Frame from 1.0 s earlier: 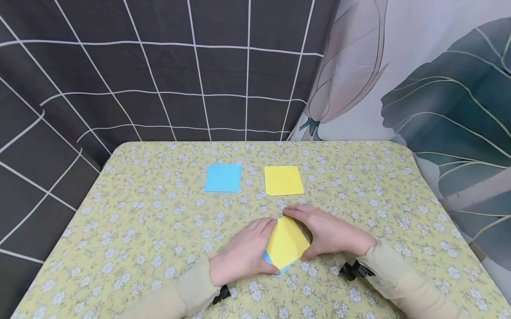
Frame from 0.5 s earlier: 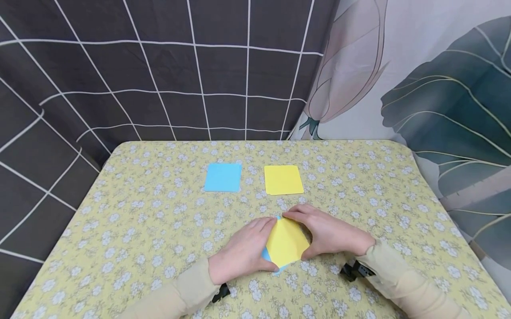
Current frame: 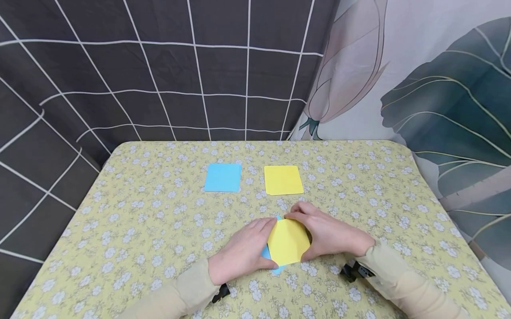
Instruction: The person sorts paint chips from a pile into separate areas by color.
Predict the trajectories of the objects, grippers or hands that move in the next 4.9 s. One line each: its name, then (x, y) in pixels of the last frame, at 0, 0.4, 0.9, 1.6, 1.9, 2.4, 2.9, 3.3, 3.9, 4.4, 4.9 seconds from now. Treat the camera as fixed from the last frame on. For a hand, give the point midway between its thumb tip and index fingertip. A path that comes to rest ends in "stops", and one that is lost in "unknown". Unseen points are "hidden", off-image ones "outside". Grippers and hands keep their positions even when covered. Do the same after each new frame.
yellow square paint chip: (287, 242) (288, 242) (284, 236) (286, 173) (285, 174) stops
blue square paint chip: (267, 254) (267, 254) (267, 254) (267, 254) (267, 254) (267, 254) (267, 254) (267, 254) (280, 244) (281, 245) (276, 240)
left hand: (280, 243) (279, 243) (278, 237) (281, 173) (280, 174) (280, 177) (274, 187) (271, 216) (276, 251) (277, 250) (275, 243)
right hand: (296, 240) (295, 239) (291, 234) (297, 175) (294, 175) (294, 177) (294, 182) (294, 197) (287, 235) (288, 240) (281, 238)

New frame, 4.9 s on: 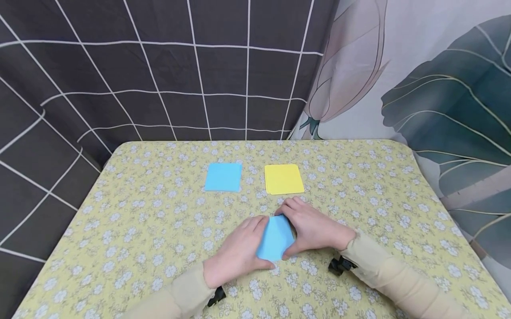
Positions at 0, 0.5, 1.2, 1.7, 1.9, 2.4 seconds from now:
blue square paint chip: (275, 239) (275, 239) (271, 237) (257, 217) (242, 191) (223, 175)
left hand: (275, 242) (273, 240) (272, 237) (259, 217) (242, 192) (221, 175)
right hand: (281, 237) (283, 240) (281, 236) (271, 217) (256, 191) (233, 175)

